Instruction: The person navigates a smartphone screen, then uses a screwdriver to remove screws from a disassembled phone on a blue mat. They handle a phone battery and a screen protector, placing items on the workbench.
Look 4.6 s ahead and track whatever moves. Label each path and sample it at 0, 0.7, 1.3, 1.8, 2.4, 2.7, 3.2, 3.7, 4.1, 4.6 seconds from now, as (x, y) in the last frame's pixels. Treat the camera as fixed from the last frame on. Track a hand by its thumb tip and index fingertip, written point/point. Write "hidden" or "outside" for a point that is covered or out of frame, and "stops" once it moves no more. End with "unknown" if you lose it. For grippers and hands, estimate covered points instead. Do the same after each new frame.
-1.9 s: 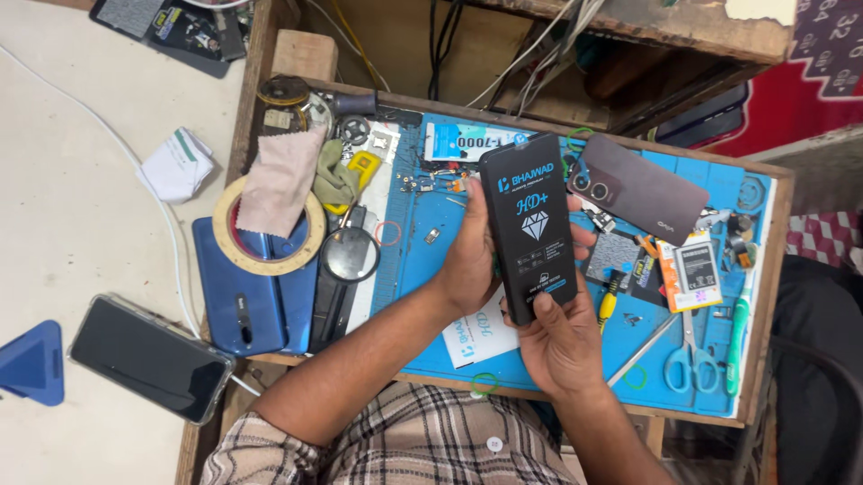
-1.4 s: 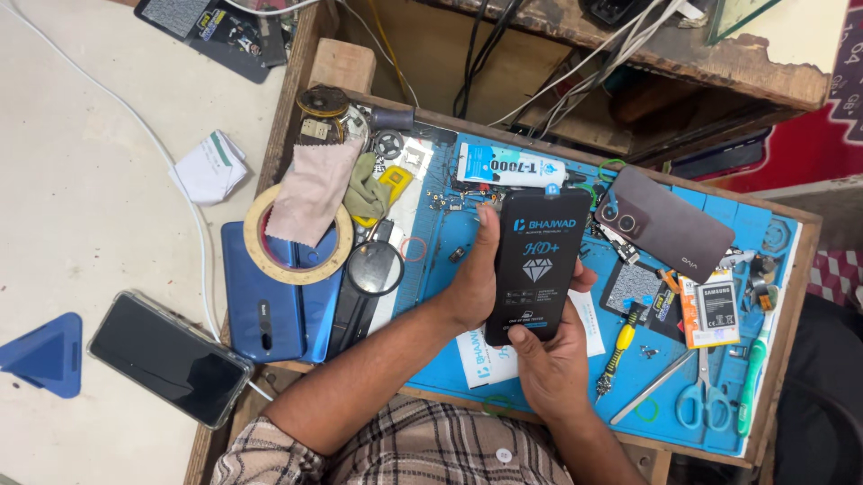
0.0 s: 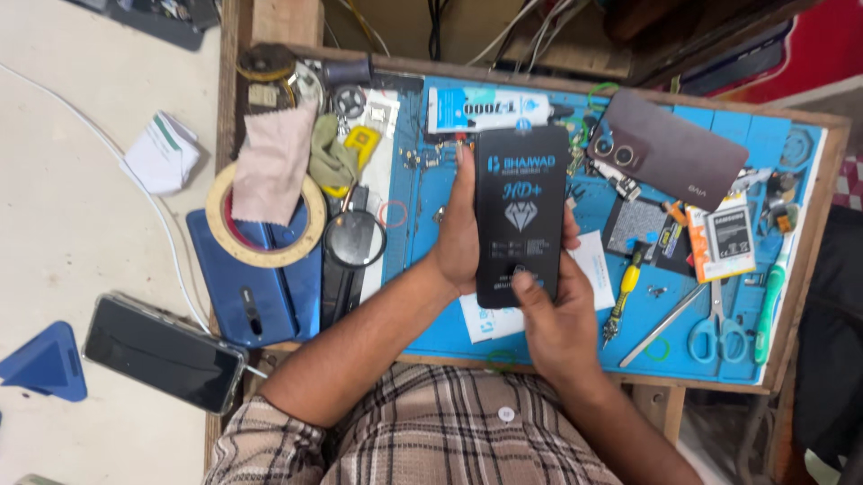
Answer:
black smartphone with screen protector: (520, 216) (515, 219) (511, 237) (546, 235) (585, 270) (589, 275) (588, 275) (588, 278) (585, 270) (580, 273)
left hand: (454, 150)/(562, 202) (446, 153)/(551, 190) (441, 166)/(562, 236) (546, 229)/(580, 201) (584, 269)/(596, 200) (589, 275)/(603, 208) (588, 276)/(600, 236) (552, 236)/(608, 227) (574, 296)/(600, 216) (572, 287)/(589, 209)
right hand: (520, 279)/(520, 252) (560, 274)/(519, 251) (559, 295)/(523, 272) (587, 285)/(553, 276) (592, 247)/(635, 193) (597, 244)/(616, 213) (600, 240)/(615, 213) (622, 222)/(623, 200) (615, 210)/(610, 193) (603, 202)/(599, 184)

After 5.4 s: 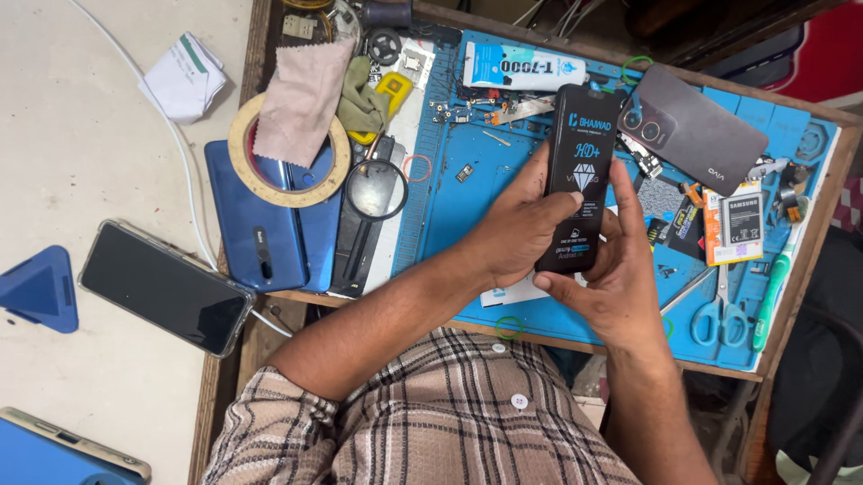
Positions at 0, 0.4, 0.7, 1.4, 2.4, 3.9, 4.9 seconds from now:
black smartphone with screen protector: (578, 179) (578, 178) (576, 177) (576, 182) (609, 220) (623, 264) (610, 260)
left hand: (579, 198)/(595, 137) (577, 198)/(594, 141) (575, 193)/(591, 140) (572, 187)/(596, 147) (596, 239)/(614, 180) (600, 277)/(619, 239) (591, 267)/(613, 238)
right hand: (534, 278)/(617, 161) (538, 275)/(618, 157) (542, 277)/(615, 158) (619, 226)/(625, 167) (615, 235)/(682, 193) (614, 224)/(650, 201) (657, 219)/(685, 186)

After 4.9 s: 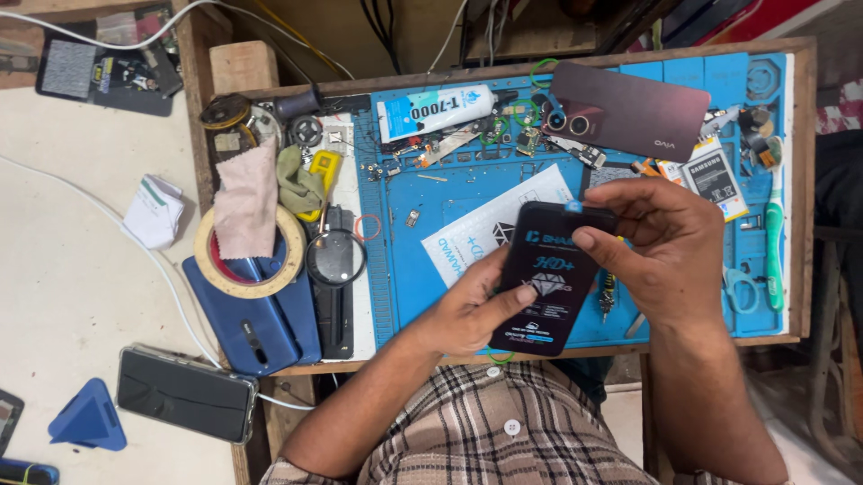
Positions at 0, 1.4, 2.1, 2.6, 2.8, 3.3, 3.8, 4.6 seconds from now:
black smartphone with screen protector: (550, 279) (491, 224) (422, 221) (434, 211) (445, 212) (462, 208) (449, 204) (461, 208)
yellow and black screwdriver: hidden hidden (603, 275) (655, 257) (641, 257) (614, 285) (561, 288) (556, 284)
left hand: (535, 290)/(557, 251) (484, 251)/(458, 172) (351, 197)/(444, 169) (366, 199)/(460, 163) (381, 208)/(477, 169) (405, 238)/(501, 191) (398, 244)/(495, 189) (423, 248)/(503, 197)
right hand: (577, 231)/(593, 193) (518, 262)/(523, 240) (580, 270)/(618, 246) (661, 247)/(720, 207) (650, 257)/(709, 243) (613, 303)/(621, 274) (569, 297)/(572, 287) (569, 293)/(568, 277)

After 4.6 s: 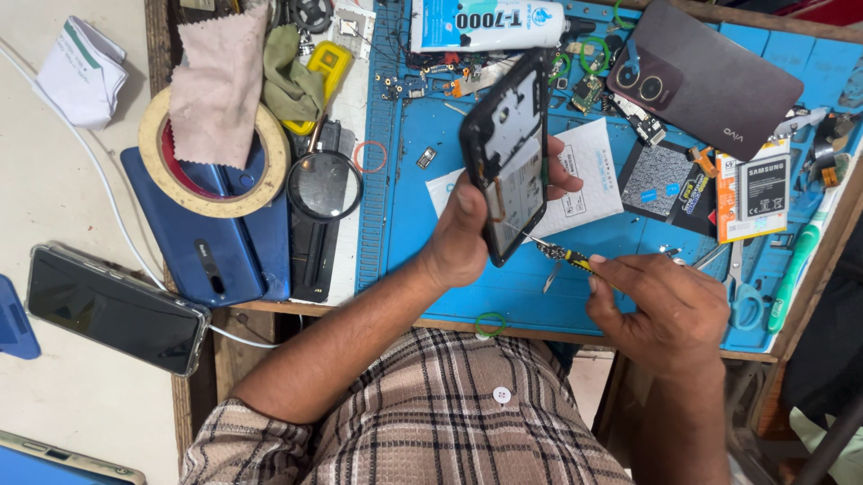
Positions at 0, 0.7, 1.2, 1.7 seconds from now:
black smartphone with screen protector: (508, 158) (531, 163) stops
left hand: (460, 203)/(553, 152) (515, 228)/(553, 146) stops
right hand: (591, 274)/(598, 258) (585, 264)/(597, 257) (603, 254)/(595, 243) (587, 263)/(590, 251)

